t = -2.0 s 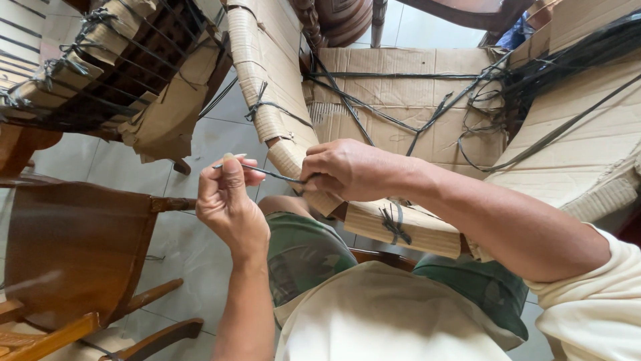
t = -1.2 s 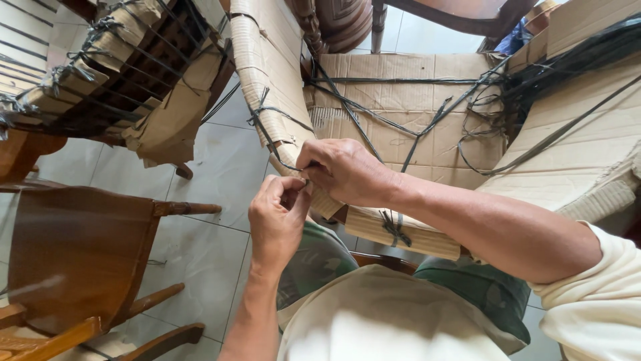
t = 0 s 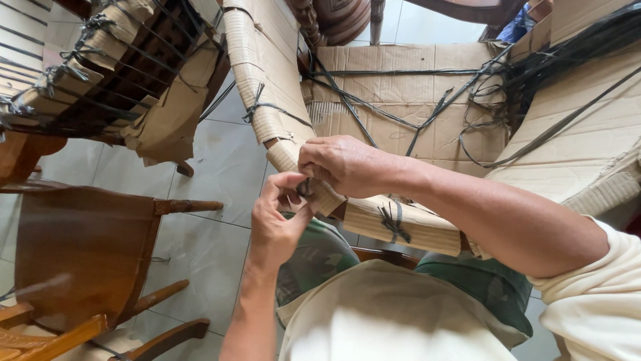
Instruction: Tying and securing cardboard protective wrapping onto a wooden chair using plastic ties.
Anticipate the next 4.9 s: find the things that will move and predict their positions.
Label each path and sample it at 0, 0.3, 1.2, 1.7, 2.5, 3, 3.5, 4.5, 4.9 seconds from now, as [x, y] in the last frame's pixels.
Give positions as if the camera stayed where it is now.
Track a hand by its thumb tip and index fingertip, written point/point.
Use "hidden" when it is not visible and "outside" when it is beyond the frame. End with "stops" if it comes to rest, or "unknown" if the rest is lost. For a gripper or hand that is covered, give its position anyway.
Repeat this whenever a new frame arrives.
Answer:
short black plastic tie: [303, 188] [302, 182] [301, 201] [311, 193] [306, 190] [298, 195] [304, 185] [288, 186] [287, 182]
left hand: [320, 207]/[305, 183] [303, 186]/[302, 178] [287, 210]/[281, 201] [287, 223]/[285, 242] [281, 188]/[309, 178] [312, 194]/[310, 187] [307, 194]/[305, 191] [292, 181]/[290, 183] [284, 188]/[270, 169]
right hand: [308, 173]/[310, 171] [307, 172]/[308, 172] [305, 181]/[318, 174] [313, 176]/[331, 174] [315, 182]/[328, 181] [307, 179]/[321, 177] [331, 176]/[299, 179] [311, 186]/[307, 184] [312, 181]/[303, 183]

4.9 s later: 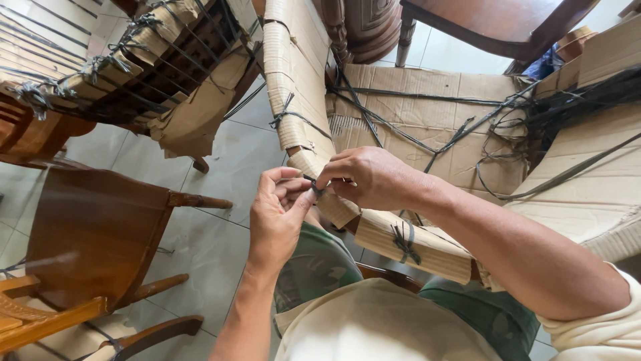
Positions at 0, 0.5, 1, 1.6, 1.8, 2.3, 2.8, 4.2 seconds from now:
short black plastic tie: [314, 186] [320, 185] [322, 188] [322, 189] [321, 190] [333, 189] stops
long black plastic tie: [556, 179] [556, 179] [556, 179] [556, 179] [556, 179] [556, 179] [556, 179] [428, 131]
left hand: [306, 191]/[295, 171] [321, 193]/[299, 172] [313, 197]/[293, 177] [303, 215]/[288, 193] [303, 218]/[289, 197] [335, 167]/[331, 158] [359, 135]/[357, 132] [394, 149]/[398, 97]
right hand: [334, 187]/[325, 188] [328, 188]/[321, 179] [322, 170]/[327, 171] [329, 166]/[334, 170] [328, 165]/[330, 169] [337, 150]/[341, 155] [342, 179]/[357, 144] [452, 130]/[448, 131]

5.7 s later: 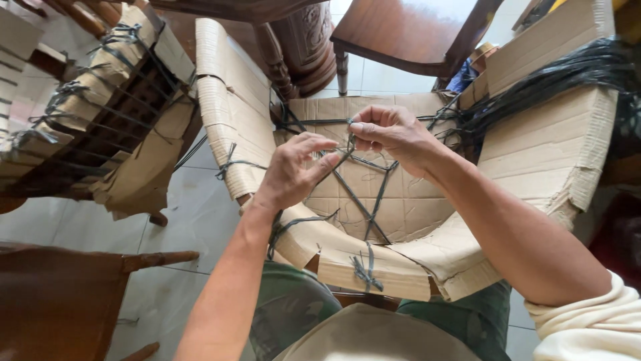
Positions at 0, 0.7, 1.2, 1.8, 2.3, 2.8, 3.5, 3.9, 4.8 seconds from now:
long black plastic tie: [347, 150] [339, 149] [336, 150] [342, 164] [330, 154] [325, 165] [334, 205] [315, 207] [295, 151]
left hand: [337, 157]/[336, 147] [335, 161]/[339, 160] [330, 156]/[332, 155] [344, 164]/[344, 163] [319, 141]/[322, 147] [247, 149]/[255, 155] [287, 217]/[296, 220] [293, 210]/[299, 212] [234, 176]/[243, 173]
right hand: [352, 128]/[350, 129] [352, 130]/[337, 125] [345, 150]/[342, 155] [343, 151]/[346, 159] [345, 152]/[339, 161] [349, 161]/[345, 171] [336, 191]/[338, 197] [320, 203]/[323, 209] [329, 138]/[327, 148]

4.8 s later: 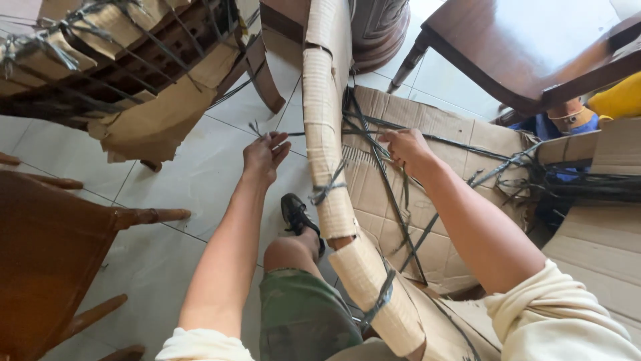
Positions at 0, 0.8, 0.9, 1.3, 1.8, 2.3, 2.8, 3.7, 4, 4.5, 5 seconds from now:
long black plastic tie: [346, 131] [354, 93] [357, 83] [363, 37] [359, 13] outside outside [356, 20] [349, 29] stops
left hand: [264, 134]/[274, 134] [238, 36]/[256, 40] [231, 4]/[251, 13] outside outside outside/[361, 0] outside/[352, 5] [335, 7]/outside [342, 2]/outside [335, 3]/outside [339, 4]/outside
right hand: [389, 131]/[381, 141] [383, 82]/[377, 96] [386, 66]/[379, 81] outside/[389, 16] outside outside outside/[377, 12] [347, 29]/[353, 40] [351, 29]/[358, 18] [350, 21]/[352, 17] [349, 42]/[344, 11]

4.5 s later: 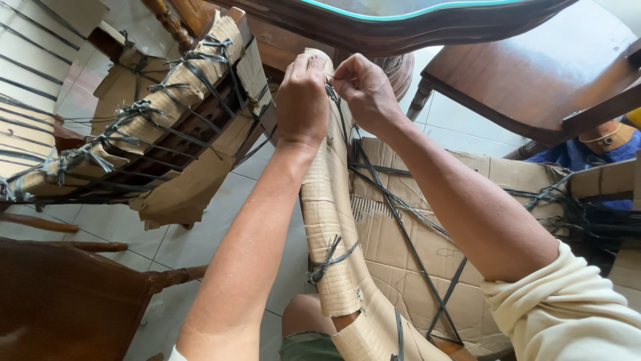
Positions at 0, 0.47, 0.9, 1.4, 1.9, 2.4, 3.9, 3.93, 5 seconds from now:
long black plastic tie: [334, 93] [329, 92] [332, 86] [332, 87] [329, 87] [328, 72] [326, 80] [325, 79] [324, 88]
left hand: [318, 75]/[322, 55] [320, 76]/[326, 54] [324, 76]/[330, 46] [327, 77]/[327, 42] [326, 68]/[324, 39] [294, 67]/[295, 63] [330, 67]/[328, 70] [328, 67]/[327, 70] [307, 58]/[314, 52]
right hand: [335, 86]/[336, 83] [336, 104]/[329, 78] [352, 92]/[352, 85] [339, 86]/[328, 71] [326, 82]/[326, 81] [350, 69]/[353, 74] [328, 84]/[321, 60] [327, 82]/[321, 67] [336, 65]/[325, 93]

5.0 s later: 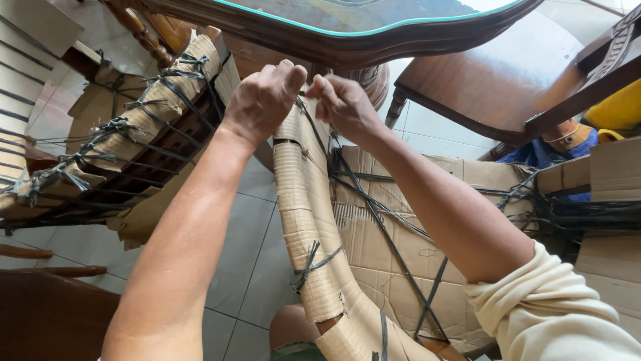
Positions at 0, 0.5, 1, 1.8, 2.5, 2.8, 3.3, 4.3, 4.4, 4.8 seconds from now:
long black plastic tie: [302, 102] [305, 105] [293, 89] [312, 80] stops
left hand: [284, 73]/[291, 67] [287, 78]/[298, 59] [271, 88]/[262, 59] [282, 178]/[272, 167] [524, 185]/[516, 183] [523, 186]/[518, 186] [541, 195]/[533, 197] [432, 120]/[448, 129] [418, 116]/[434, 121] [407, 115]/[423, 119]
right hand: [313, 79]/[304, 107] [294, 86]/[291, 87] [309, 85]/[306, 84] [474, 231]/[460, 217] [501, 234]/[495, 233] [638, 161]/[633, 170] [632, 149]/[634, 156] [581, 156]/[580, 162] [580, 153]/[579, 160] [629, 142]/[610, 157]

